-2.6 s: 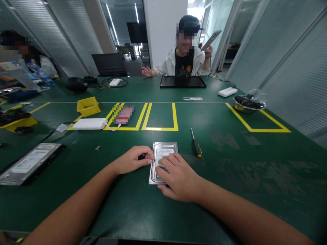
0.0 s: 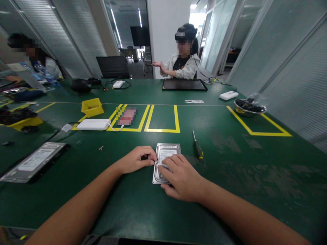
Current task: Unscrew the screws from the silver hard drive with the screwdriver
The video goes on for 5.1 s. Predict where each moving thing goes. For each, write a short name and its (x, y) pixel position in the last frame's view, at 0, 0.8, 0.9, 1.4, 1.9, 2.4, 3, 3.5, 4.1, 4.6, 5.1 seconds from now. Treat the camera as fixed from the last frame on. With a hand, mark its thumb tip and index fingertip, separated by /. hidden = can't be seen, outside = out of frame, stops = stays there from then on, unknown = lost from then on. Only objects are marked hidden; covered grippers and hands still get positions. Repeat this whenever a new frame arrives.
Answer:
black and yellow screwdriver: (198, 148) (198, 148) (198, 148) (195, 142) (195, 142) (198, 137) (202, 111) (184, 119) (166, 136) (162, 139) (161, 139)
right hand: (163, 186)/(159, 171) (161, 186)/(161, 171) (167, 172)/(167, 164) (193, 146)/(196, 143) (194, 151)/(195, 146) (199, 139)/(200, 137) (214, 101)/(212, 98) (192, 109)/(195, 100) (170, 127)/(170, 122) (167, 129)/(166, 125) (168, 129)/(168, 125)

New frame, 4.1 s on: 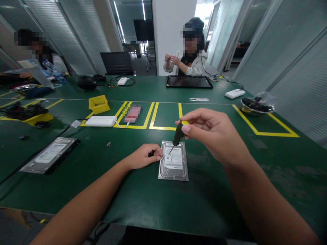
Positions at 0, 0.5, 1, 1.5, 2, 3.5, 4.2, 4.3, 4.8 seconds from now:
black and yellow screwdriver: (178, 136) (173, 138) (173, 139) (167, 143) (166, 146) (164, 146) (160, 148) stops
right hand: (181, 127)/(180, 122) (177, 128)/(175, 125) (178, 129)/(178, 125) (170, 137)/(170, 134) (168, 140)/(168, 137) (167, 141)/(165, 137) (163, 143)/(158, 139) stops

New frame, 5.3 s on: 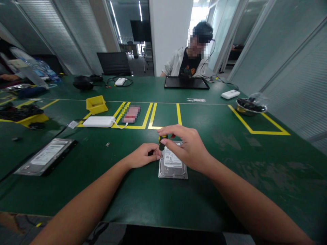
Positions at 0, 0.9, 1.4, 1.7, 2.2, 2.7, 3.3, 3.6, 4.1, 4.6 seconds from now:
right hand: (164, 140)/(159, 137) (165, 140)/(160, 139) (165, 140)/(158, 139) (164, 141)/(160, 139) (164, 141)/(160, 137) (166, 140)/(159, 136) (165, 141)/(160, 139) (165, 140)/(161, 138) (167, 140)/(160, 139) (171, 142)/(155, 136)

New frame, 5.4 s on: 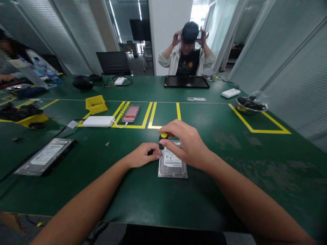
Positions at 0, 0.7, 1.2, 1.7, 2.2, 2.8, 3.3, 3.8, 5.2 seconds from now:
black and yellow screwdriver: (162, 144) (162, 145) (163, 144) (162, 144) (163, 144) (161, 144) (161, 144) (161, 144) (191, 124)
right hand: (162, 141)/(158, 134) (160, 141)/(165, 137) (164, 139)/(163, 136) (164, 140)/(160, 137) (165, 138)/(162, 138) (169, 141)/(155, 138) (166, 141)/(154, 134) (164, 143)/(155, 136) (192, 125)/(191, 122)

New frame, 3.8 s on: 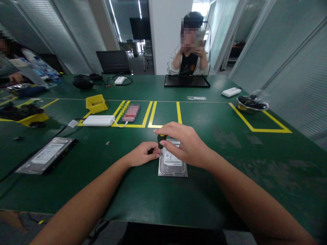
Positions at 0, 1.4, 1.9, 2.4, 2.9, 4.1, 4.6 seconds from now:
black and yellow screwdriver: (161, 143) (191, 123) (188, 129) (190, 136) (193, 137) (197, 139) (197, 139)
left hand: (160, 156)/(158, 155) (160, 158)/(161, 156) (160, 158)/(161, 156) (160, 158)/(161, 156) (160, 158)/(161, 156) (156, 147)/(155, 148) (110, 136)/(110, 135)
right hand: (164, 142)/(154, 135) (192, 124)/(191, 121) (191, 128)/(189, 124) (194, 146)/(190, 136) (196, 145)/(192, 141) (185, 156)/(184, 157) (185, 158)/(184, 159)

